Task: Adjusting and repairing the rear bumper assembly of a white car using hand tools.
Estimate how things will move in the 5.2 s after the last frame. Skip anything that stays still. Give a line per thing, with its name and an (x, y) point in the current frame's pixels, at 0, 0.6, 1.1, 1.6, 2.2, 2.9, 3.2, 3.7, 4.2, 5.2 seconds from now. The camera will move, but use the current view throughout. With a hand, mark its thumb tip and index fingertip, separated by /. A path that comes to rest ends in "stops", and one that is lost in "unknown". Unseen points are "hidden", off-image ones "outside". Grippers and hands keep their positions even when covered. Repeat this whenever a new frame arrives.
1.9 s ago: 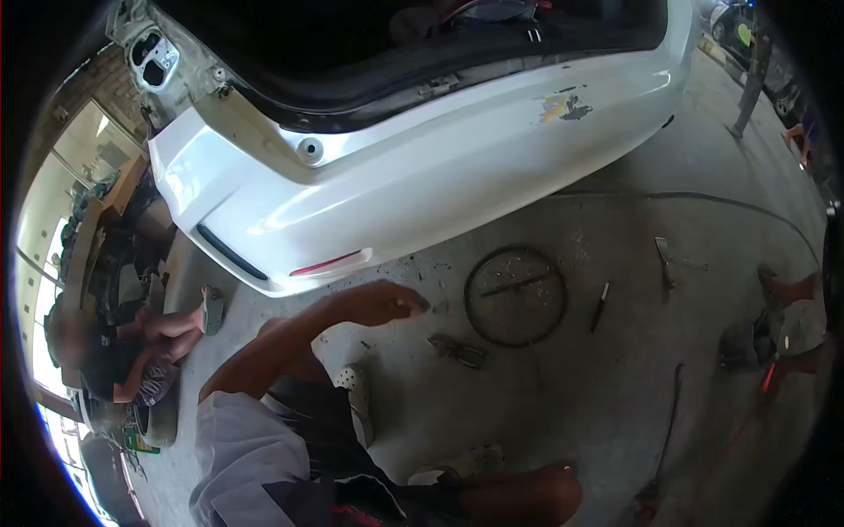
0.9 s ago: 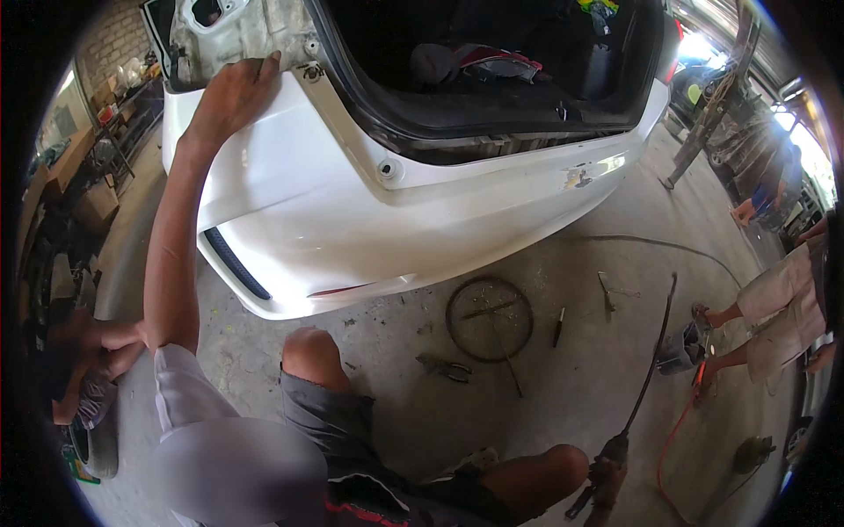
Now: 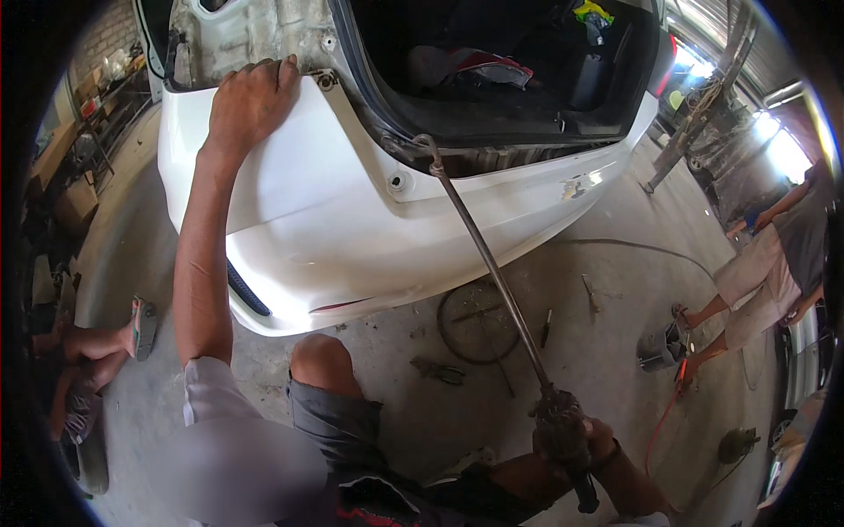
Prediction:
slide hammer with hooked rod: (517, 323) (517, 340) (508, 335) (499, 349) (498, 365) (515, 385) (548, 398) (535, 360) (532, 362) (543, 329)
left hand: (289, 68)/(278, 73) (292, 62)/(279, 70) (286, 60)/(267, 73) (287, 58)/(268, 71) (281, 60)/(268, 68) outside outside/(598, 517) outside outside (683, 500)/outside
right hand: (587, 423)/(533, 416) (584, 426)/(532, 425) (580, 446)/(535, 440) (564, 456)/(517, 461) (560, 475)/(524, 465) (576, 521)/outside (580, 514)/(554, 518) (529, 418)/(516, 442) (583, 493)/(563, 495) (538, 356)/(539, 380)

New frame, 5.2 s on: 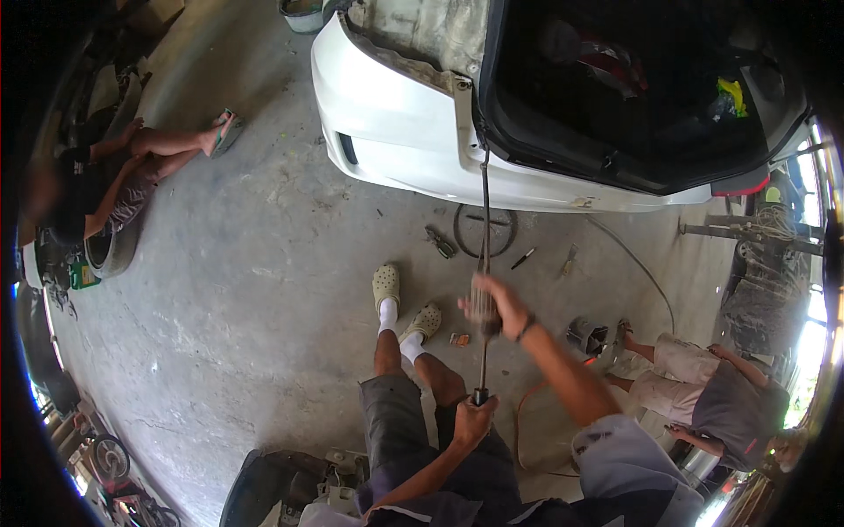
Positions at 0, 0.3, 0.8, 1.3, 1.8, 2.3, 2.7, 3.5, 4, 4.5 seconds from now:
slide hammer with hooked rod: (485, 270) (486, 284) (498, 283) (493, 281) (511, 295) (490, 360) (489, 370) (516, 196) stops
white rear bumper: (468, 180) (468, 180) (468, 180) (468, 180) (468, 180) (468, 180) (468, 180) (432, 159) (419, 161) (418, 164)
left hand: (496, 399)/(486, 413) (493, 395)/(488, 409) (514, 397)/(506, 416) (505, 399)/(497, 413) (462, 410)/(451, 399) (292, 246)/(296, 241) (282, 125)/(279, 118) (416, 73)/(413, 65) (415, 86)/(413, 82) (409, 91)/(403, 89)
right hand: (479, 277)/(476, 288) (475, 201)/(474, 214) (491, 264)/(487, 274) (488, 340)/(481, 340) (481, 339)/(478, 334) (460, 365)/(472, 374) (462, 377)/(476, 386) (488, 163)/(474, 163) (480, 148)/(474, 158) (478, 152)/(466, 160)

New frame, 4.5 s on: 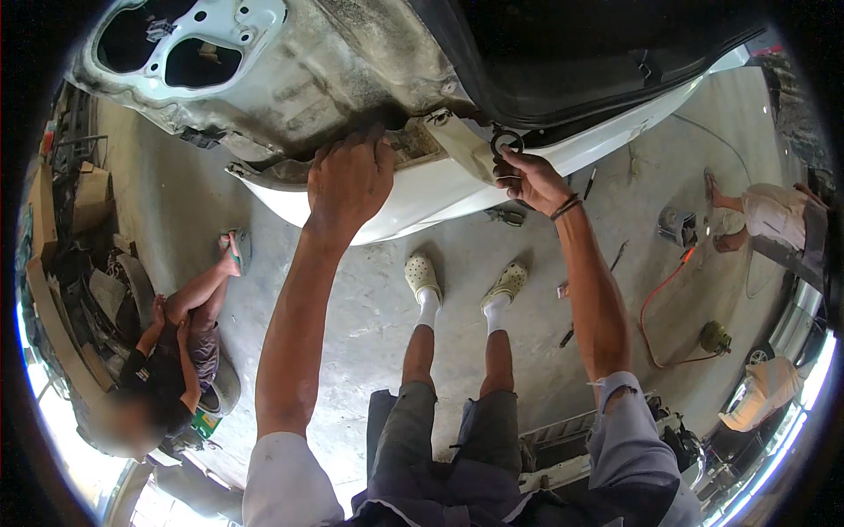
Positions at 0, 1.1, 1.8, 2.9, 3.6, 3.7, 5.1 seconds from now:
left hand: (382, 150)/(371, 143) (385, 151)/(369, 169) (386, 146)/(370, 164) (380, 144)/(361, 163) unknown
right hand: (505, 148)/(495, 160) (505, 158)/(507, 153) (502, 152)/(502, 157) (506, 139)/(495, 149) (502, 161)/(494, 154) (504, 161)/(496, 155) (505, 146)/(502, 142)

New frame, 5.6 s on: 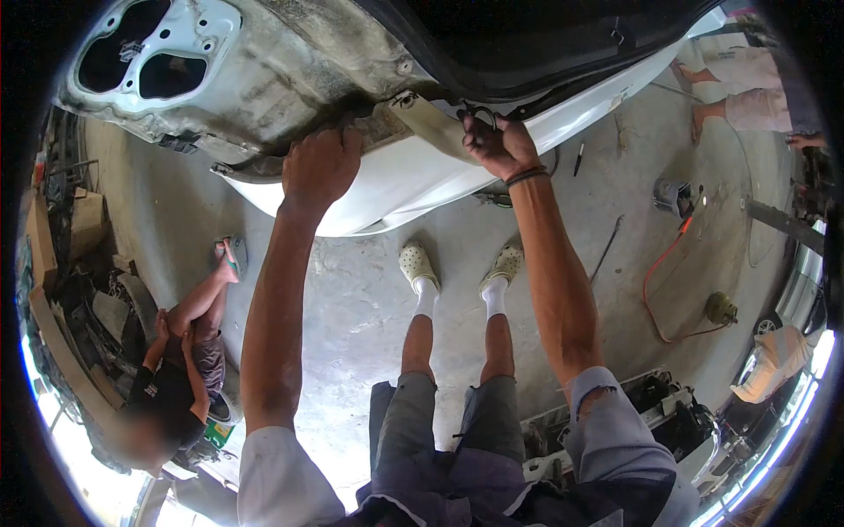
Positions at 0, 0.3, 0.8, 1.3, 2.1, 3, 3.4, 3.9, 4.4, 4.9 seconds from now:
white rear bumper: (438, 177) (439, 175) (440, 175) (449, 176) (439, 182) (324, 187) (324, 194) (354, 164) (351, 164) (362, 137)
metal pulling ring: (481, 120) (482, 122) (487, 121) (513, 142) (500, 285) stops
left hand: (349, 136)/(334, 153) (350, 138)/(336, 151) (346, 142)/(340, 134) (350, 135)/(334, 153) (384, 156)/(370, 125) (206, 156)/(170, 138) (201, 127)/(174, 116) (251, 164)/(269, 151) (237, 165)/(256, 140) (220, 158)/(232, 133)
right hand: (489, 115)/(475, 108) (474, 125)/(474, 121) (491, 132)/(487, 120) (511, 148)/(515, 146) (494, 206)/(495, 188) (335, 166)/(349, 128) (333, 163)/(340, 128) (333, 151)/(347, 126) (369, 202)/(397, 177) (344, 202)/(397, 173)

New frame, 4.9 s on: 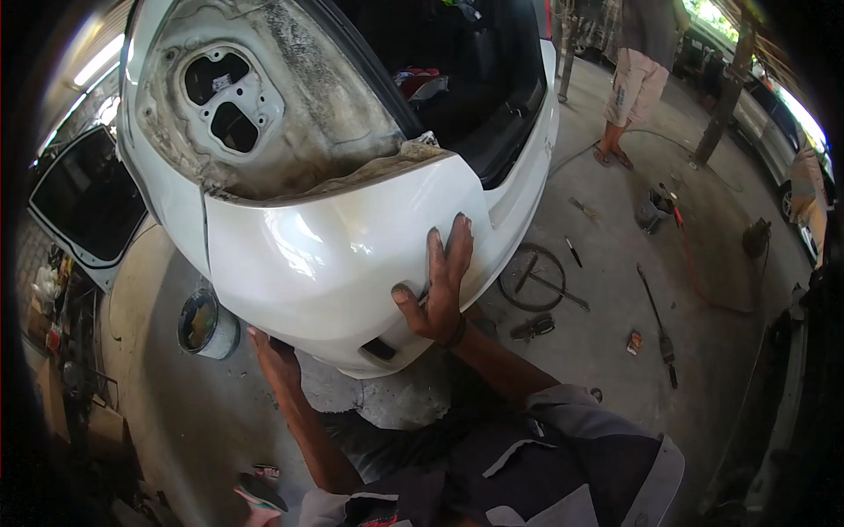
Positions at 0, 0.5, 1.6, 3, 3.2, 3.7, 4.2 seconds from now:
white rear bumper: (389, 257) (383, 252) (370, 262) (353, 246) (367, 241) (369, 238) (355, 241)
left hand: (248, 329)/(258, 315) (242, 325)/(249, 321) (252, 316)/(263, 312) (230, 234)/(204, 209) (222, 246)/(201, 221) (208, 240)/(191, 227) (205, 215)/(200, 209)
right hand: (395, 294)/(434, 229) (375, 285)/(413, 226) (389, 272)/(426, 215) (383, 285)/(419, 225) (379, 293)/(409, 231) (376, 298)/(390, 244) (377, 283)/(385, 234)

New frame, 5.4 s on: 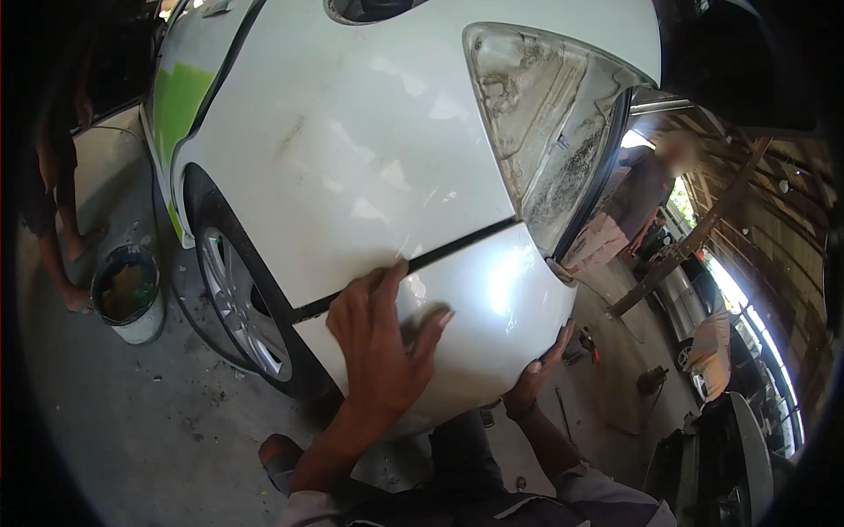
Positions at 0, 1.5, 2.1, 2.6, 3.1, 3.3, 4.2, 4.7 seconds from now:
white rear bumper: (481, 329) (457, 323) (451, 315) (441, 322) (446, 333) (465, 334) (479, 336) (471, 346)
left hand: (426, 315)/(390, 267) (312, 384)/(324, 382) (343, 417)/(350, 400) (335, 401)/(339, 388) (278, 330)/(260, 313) (297, 295)/(261, 282) (530, 136)/(505, 73) (502, 115)/(469, 44)
right hand: (536, 366)/(567, 323) (552, 355)/(573, 317) (563, 342)/(576, 303) (554, 327)/(562, 291) (540, 325)/(543, 297) (537, 326)/(537, 301) (536, 320)/(536, 295) (548, 320)/(546, 294)

